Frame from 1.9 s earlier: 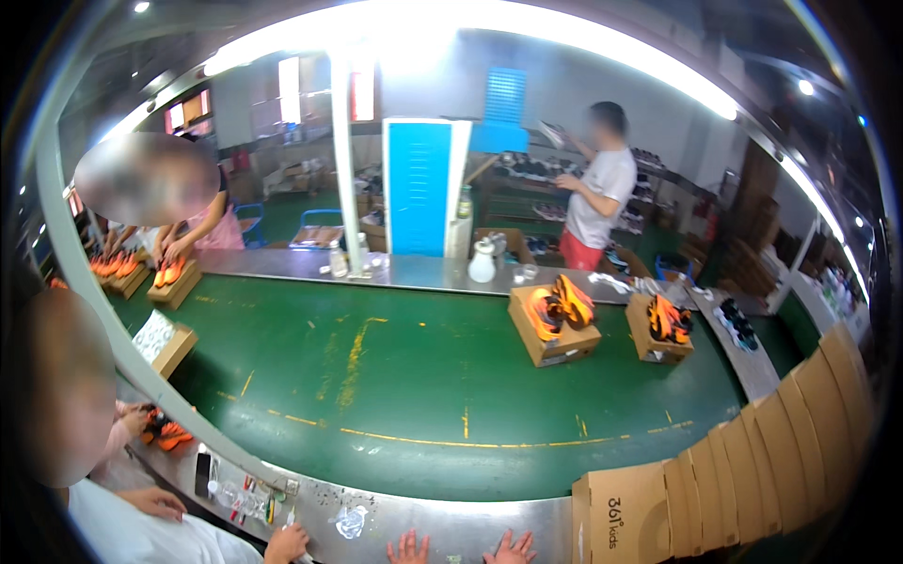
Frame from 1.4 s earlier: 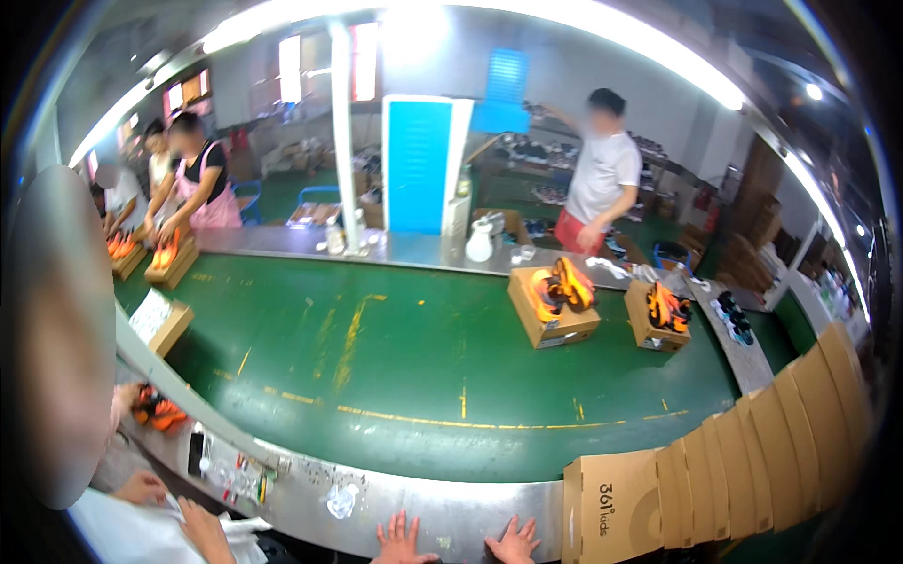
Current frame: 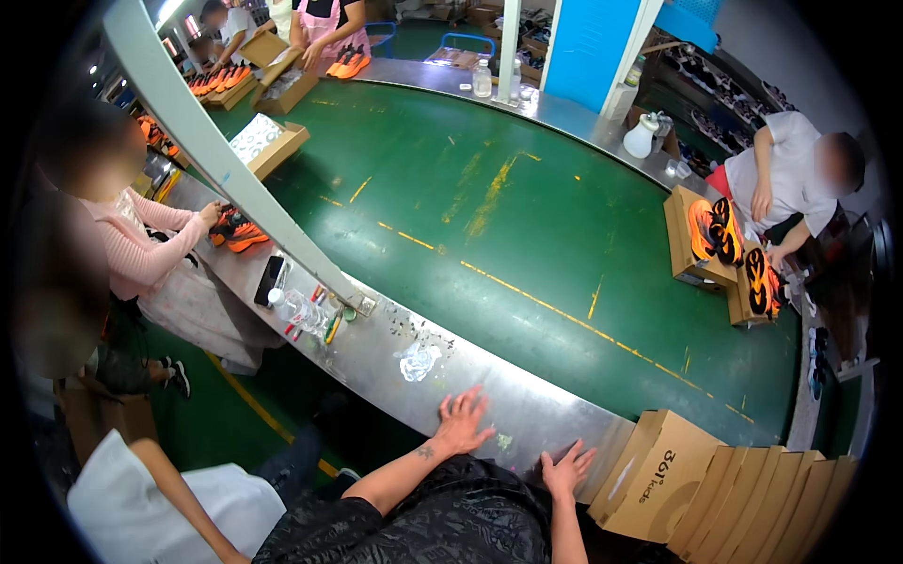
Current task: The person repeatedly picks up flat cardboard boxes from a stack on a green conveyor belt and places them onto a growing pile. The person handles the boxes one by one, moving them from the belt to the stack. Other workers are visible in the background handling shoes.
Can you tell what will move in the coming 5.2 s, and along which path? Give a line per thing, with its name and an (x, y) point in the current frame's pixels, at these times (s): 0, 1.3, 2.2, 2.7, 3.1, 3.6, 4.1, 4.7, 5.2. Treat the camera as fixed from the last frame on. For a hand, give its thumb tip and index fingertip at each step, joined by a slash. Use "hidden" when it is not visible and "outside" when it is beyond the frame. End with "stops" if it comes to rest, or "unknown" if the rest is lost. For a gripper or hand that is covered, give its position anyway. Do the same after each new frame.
left hand: (491, 436)/(483, 394) (476, 407)/(444, 370) (472, 407)/(440, 372) (459, 405)/(436, 369) (453, 398)/(433, 368) (474, 412)/(447, 379) (481, 409)/(453, 376) unknown

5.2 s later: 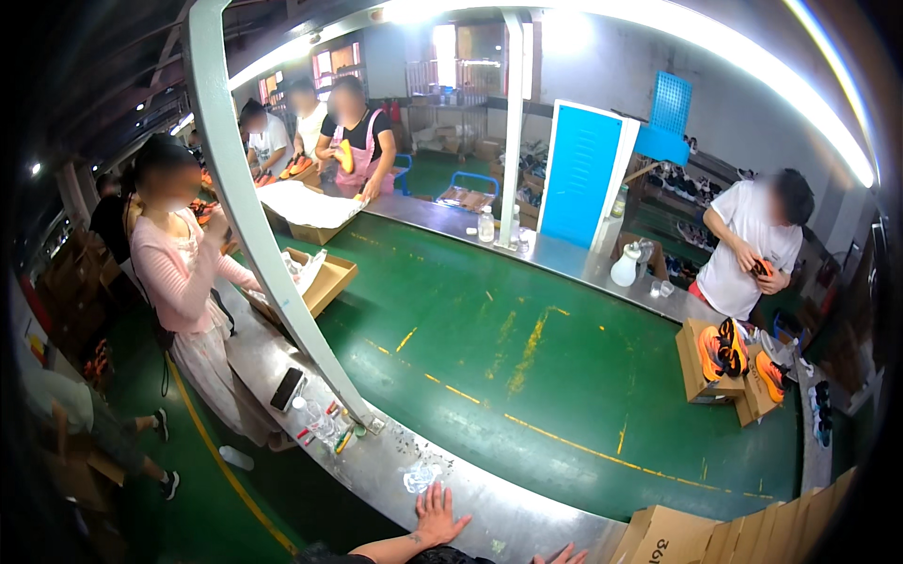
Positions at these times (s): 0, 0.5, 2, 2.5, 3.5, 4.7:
brown 361° kids shoebox: (316, 281) (316, 281) (316, 281) (316, 281) (597, 428) (679, 556)

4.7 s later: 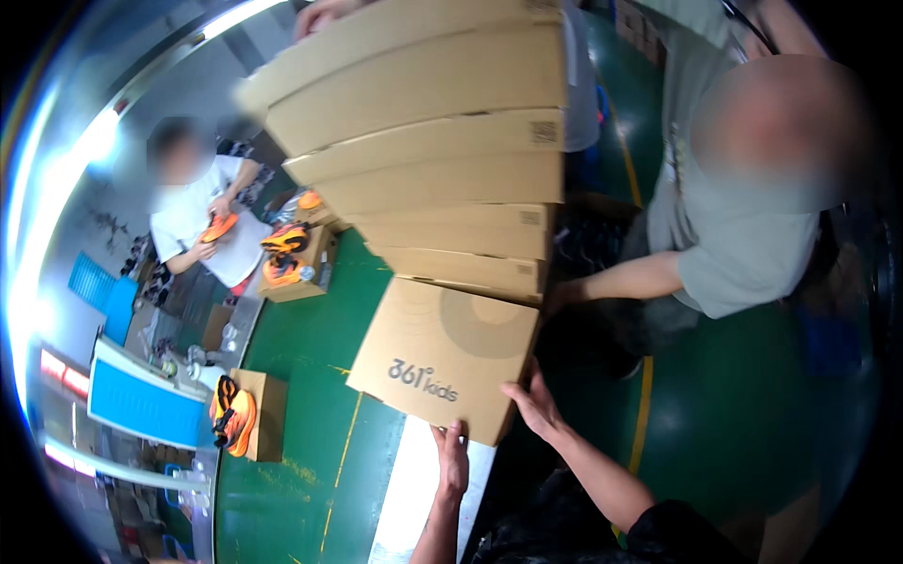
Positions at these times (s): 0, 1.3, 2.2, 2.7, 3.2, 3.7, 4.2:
brown 361° kids shoebox: (444, 355) (436, 414) stops
brown 361° kids shoebox: outside outside (323, 486) (269, 514) (284, 509) (425, 402) (428, 365)
left hand: (453, 426)/(438, 409) (352, 512)/(331, 512) (336, 540)/(336, 547) (285, 549)/(291, 529) outside/(311, 527) (398, 473)/(406, 443) (372, 498)/(351, 504)
right hand: (506, 388)/(520, 352) (423, 509)/(411, 495) (313, 461)/(317, 431) (224, 483)/(260, 476) (410, 516)/(399, 442) (552, 318)/(520, 310) (585, 437)/(582, 440)

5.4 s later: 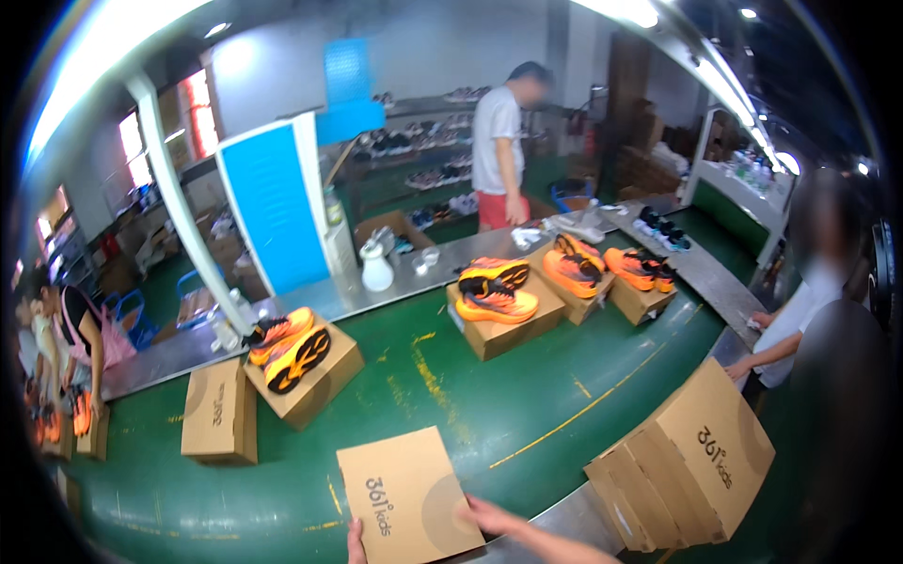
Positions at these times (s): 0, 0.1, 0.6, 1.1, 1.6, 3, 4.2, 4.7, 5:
brown 361° kids shoebox: (406, 496) (410, 499) (453, 454) (702, 401) (704, 422) (745, 415) stops
brown 361° kids shoebox: (219, 412) (219, 412) (219, 412) (219, 412) (219, 412) (219, 412) (345, 478) (371, 476) (388, 464)
left hand: (368, 521)/(355, 514) (369, 525)/(371, 518) (358, 529)/(382, 504) (700, 476)/(680, 448) (704, 517)/(706, 491) (277, 430)/(243, 407) (379, 535)/(371, 499) (345, 521)/(353, 515) (338, 495)/(348, 483)
right hand: (453, 506)/(453, 491) (456, 515)/(463, 491) outside/(630, 528) (807, 429)/(792, 405) (774, 431)/(762, 415) outside/(545, 546) (447, 517)/(467, 491) (422, 494)/(433, 477) (410, 543)/(417, 501)

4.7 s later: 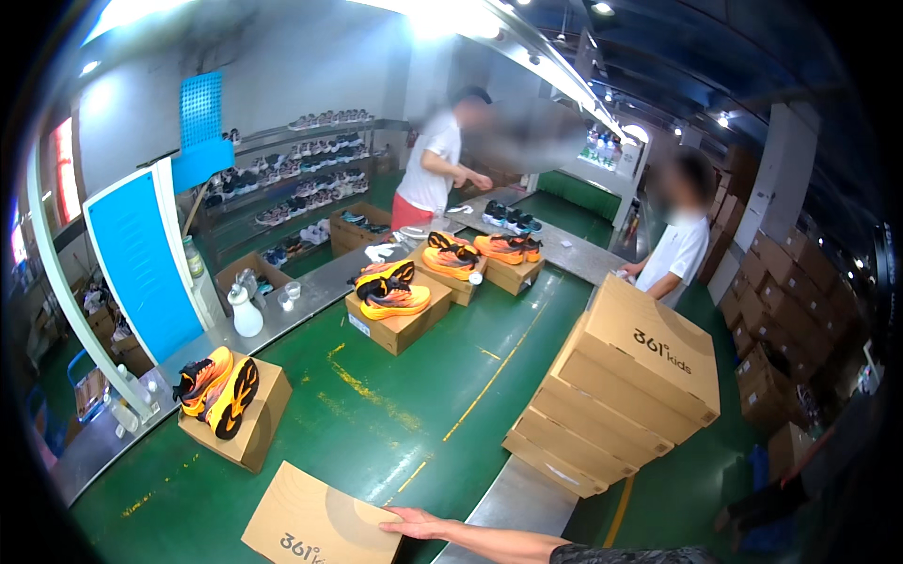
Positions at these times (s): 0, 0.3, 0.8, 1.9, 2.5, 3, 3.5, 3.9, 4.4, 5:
brown 361° kids shoebox: (322, 525) (331, 501) (666, 355) (690, 329) (666, 331) (668, 316) stops
brown 361° kids shoebox: hidden hidden hidden hidden outside outside outside outside outside (156, 474)
left hand: outside (303, 554)/(304, 540) (500, 513)/(441, 459) (654, 437)/(644, 420) (629, 454)/(620, 439) (577, 546)/(557, 537) outside outside outside (215, 502)/(178, 487)
right hand: (376, 525)/(376, 507) outside/(380, 529) (737, 418)/(747, 358) (682, 342)/(657, 339) (663, 362)/(642, 363) (581, 523)/(576, 526) (504, 549)/(501, 544) (502, 534)/(502, 529) (502, 533)/(503, 525) (506, 549)/(522, 542)

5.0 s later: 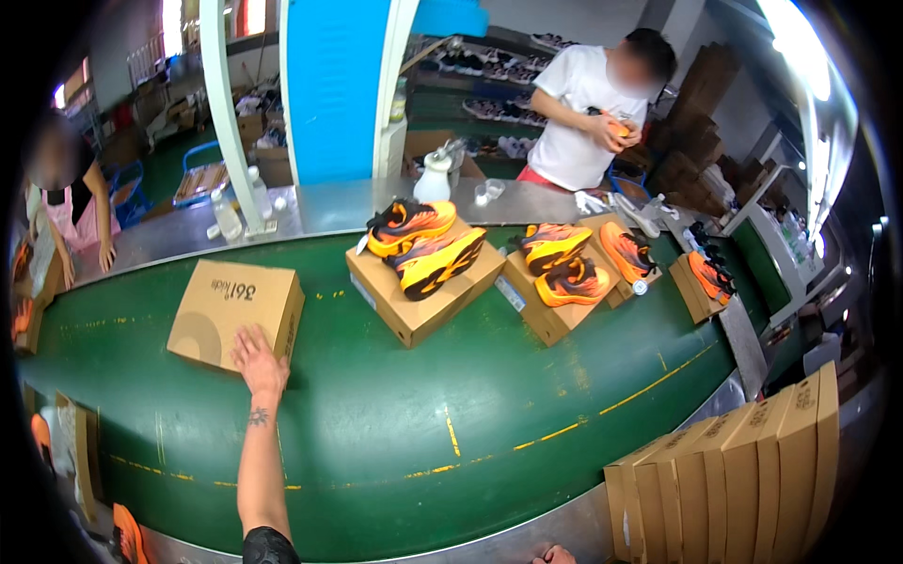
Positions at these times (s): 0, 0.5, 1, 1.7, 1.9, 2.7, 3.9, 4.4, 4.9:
brown 361° kids shoebox: (237, 316) (348, 475) (377, 535) (322, 557) outside hidden hidden hidden hidden
left hand: (283, 354)/(248, 319) (300, 487)/(270, 455) (389, 510)/(414, 477) (322, 517)/(343, 495) (399, 554)/(356, 530) unknown
right hand: (531, 558)/(546, 559) (524, 554)/(535, 552) (510, 518)/(519, 507) (446, 501)/(445, 465) outside unknown

